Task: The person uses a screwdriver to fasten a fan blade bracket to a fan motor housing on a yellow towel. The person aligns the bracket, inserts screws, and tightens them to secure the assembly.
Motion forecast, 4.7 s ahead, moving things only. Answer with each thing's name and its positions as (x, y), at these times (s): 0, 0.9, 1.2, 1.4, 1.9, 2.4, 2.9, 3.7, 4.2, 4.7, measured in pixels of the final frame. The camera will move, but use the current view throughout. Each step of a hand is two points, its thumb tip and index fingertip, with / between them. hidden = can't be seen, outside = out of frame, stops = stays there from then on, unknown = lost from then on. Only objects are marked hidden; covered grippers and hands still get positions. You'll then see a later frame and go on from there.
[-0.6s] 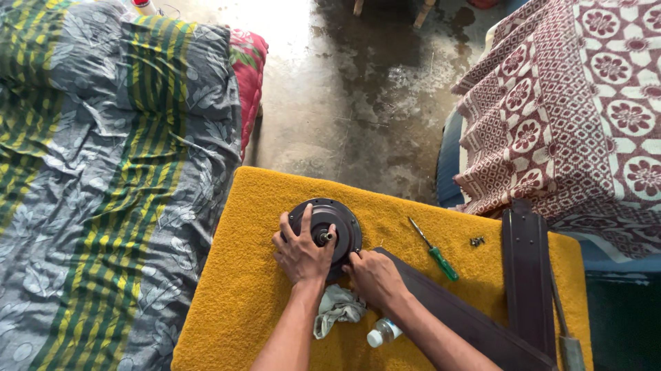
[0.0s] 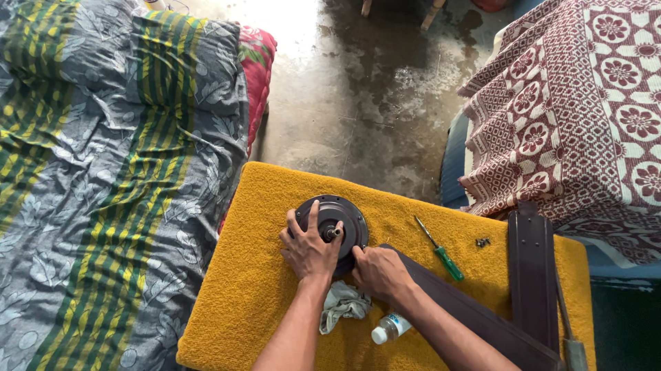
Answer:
green-handled screwdriver: (440, 250) (440, 250) (440, 250) (440, 250) (440, 250) (440, 250) (439, 241) (387, 252) (375, 252) (380, 253)
left hand: (344, 224)/(316, 204) (343, 223)/(315, 203) (343, 223)/(315, 204) (343, 224)/(315, 203) (344, 224)/(316, 205) (345, 226)/(317, 205) (363, 257)/(321, 208) (358, 259)/(322, 207) stops
right hand: (358, 267)/(366, 262) (353, 263)/(361, 262) (360, 261)/(356, 256) (357, 264)/(364, 249) (355, 266)/(363, 259) (402, 244)/(402, 231) (445, 252)/(450, 245) (391, 259)/(399, 260) (383, 256)/(392, 256) (379, 264)/(394, 258)

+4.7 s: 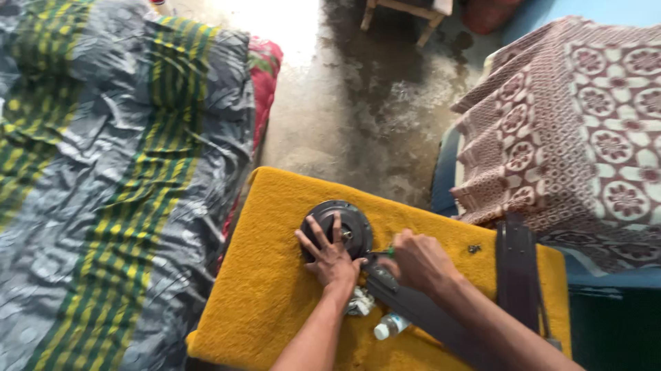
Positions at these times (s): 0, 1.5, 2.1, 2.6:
right hand: (386, 263)/(399, 258) (389, 250)/(385, 240) (379, 246)/(388, 245) (392, 249)/(393, 247)

